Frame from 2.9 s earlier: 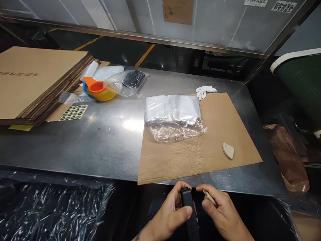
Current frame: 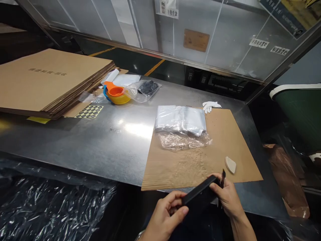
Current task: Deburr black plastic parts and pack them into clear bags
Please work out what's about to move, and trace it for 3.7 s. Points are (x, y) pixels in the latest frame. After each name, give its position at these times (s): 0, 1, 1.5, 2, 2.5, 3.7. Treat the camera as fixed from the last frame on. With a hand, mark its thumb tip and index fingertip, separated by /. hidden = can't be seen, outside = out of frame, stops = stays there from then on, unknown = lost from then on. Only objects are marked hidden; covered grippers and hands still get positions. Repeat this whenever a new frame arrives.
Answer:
black plastic shell: (200, 194) (186, 179) (180, 173) (180, 173) (180, 173) (187, 177)
cream utility knife: (222, 186) (210, 168) (206, 161) stops
small clear plastic bag: hidden hidden hidden (193, 129) (192, 148) (170, 165)
right hand: (208, 183)/(206, 179) (190, 135)/(188, 131) (191, 131)/(192, 129) (195, 136)/(193, 139) (195, 153)/(196, 158) (195, 188)/(194, 193)

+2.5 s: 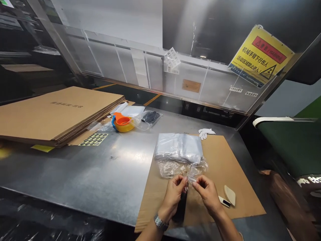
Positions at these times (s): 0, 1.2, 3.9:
small clear plastic bag: (190, 176) (168, 197) hidden
left hand: (188, 178)/(187, 185) (162, 201)/(164, 199) unknown
right hand: (193, 180)/(195, 186) (195, 224)/(193, 231) unknown

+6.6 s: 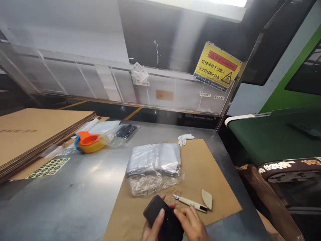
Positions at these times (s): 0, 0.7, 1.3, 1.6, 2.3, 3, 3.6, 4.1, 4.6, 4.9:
black plastic shell: (164, 218) outside outside outside outside outside outside outside outside outside
cream utility knife: (191, 203) (191, 203) (191, 203) (191, 203) (191, 203) (191, 203) (191, 203) (191, 203) (184, 205) (187, 205)
beige wedge-shaped sanding pad: (207, 199) outside outside outside outside outside outside (196, 190) (196, 193) (196, 193)
left hand: (162, 212)/(162, 199) outside outside/(158, 233) (136, 231)/(145, 208) outside/(163, 229) (141, 227)/(161, 219) (130, 226)/(142, 223) outside/(148, 240) (141, 235)/outside (140, 233)/outside
right hand: (177, 236)/(177, 209) outside/(156, 240) outside/(148, 236) outside outside/(145, 237) outside outside (192, 194)/(196, 186) (185, 206)/(185, 204) (187, 209)/(186, 206)

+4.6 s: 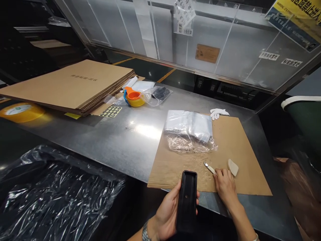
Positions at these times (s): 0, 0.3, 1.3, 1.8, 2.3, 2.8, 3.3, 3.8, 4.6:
black plastic shell: (187, 202) (185, 199) (177, 186) (176, 187) (175, 186) (173, 186) (168, 185) (160, 188) (162, 184)
cream utility knife: (213, 171) (219, 173) (190, 228) (189, 227) (189, 226) (188, 229) (188, 219) (182, 220) (194, 209)
left hand: (184, 181)/(199, 193) (183, 179)/(197, 190) (169, 172)/(177, 165) (167, 173)/(170, 163) (165, 176)/(165, 164) (160, 178)/(163, 165) (154, 179)/(155, 164) (143, 193)/(141, 173) (147, 178)/(149, 164)
right hand: (215, 173)/(214, 171) (220, 176)/(217, 173) (188, 228)/outside (187, 228)/outside (187, 227)/outside (185, 227)/outside (191, 226)/(183, 212) (193, 222)/(184, 210) (197, 218)/(191, 200)

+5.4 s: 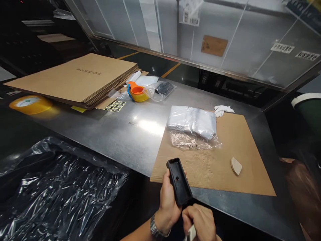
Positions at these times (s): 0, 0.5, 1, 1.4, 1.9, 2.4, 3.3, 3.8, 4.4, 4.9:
black plastic shell: (179, 182) (178, 182) (176, 185) (176, 185) (178, 184) (178, 185) (179, 183) (180, 184) (179, 182) (183, 188)
cream utility knife: (191, 233) (200, 207) (199, 212) (198, 216) (199, 214) (198, 215) (201, 211) (199, 211) (202, 230) (212, 171)
left hand: (172, 169)/(183, 171) (171, 168)/(183, 170) (167, 171)/(172, 160) (168, 171)/(173, 160) (169, 170)/(173, 160) (170, 169)/(174, 161) (171, 169)/(175, 161) (173, 170)/(176, 162) (171, 169)/(180, 164) (180, 170)/(192, 178)
right hand: (188, 215)/(183, 218) (205, 212)/(199, 208) unknown

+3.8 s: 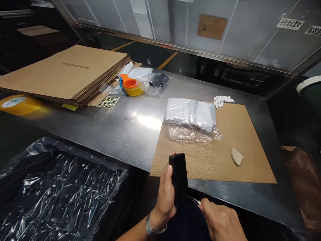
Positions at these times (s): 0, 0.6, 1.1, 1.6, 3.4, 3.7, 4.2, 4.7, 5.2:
black plastic shell: (179, 179) (178, 176) (183, 181) (193, 189) (194, 198) (192, 200) (191, 195) (185, 190) (186, 161)
cream utility knife: (199, 204) (203, 223) (212, 163) (219, 176) stops
left hand: (171, 165)/(175, 156) (169, 164)/(179, 158) (179, 165)/(191, 172) (192, 175)/(198, 186) (190, 177)/(198, 178) (189, 177)/(202, 189) (187, 175)/(200, 190) (180, 170)/(193, 183) (190, 153)/(186, 145)
right hand: (204, 207)/(204, 215) (198, 206)/(196, 229) (213, 167)/(212, 163) (183, 220)/(184, 204) (201, 183)/(203, 168) (204, 171)/(201, 175) (203, 190)/(201, 183) (190, 210)/(191, 180) (203, 146)/(199, 145)

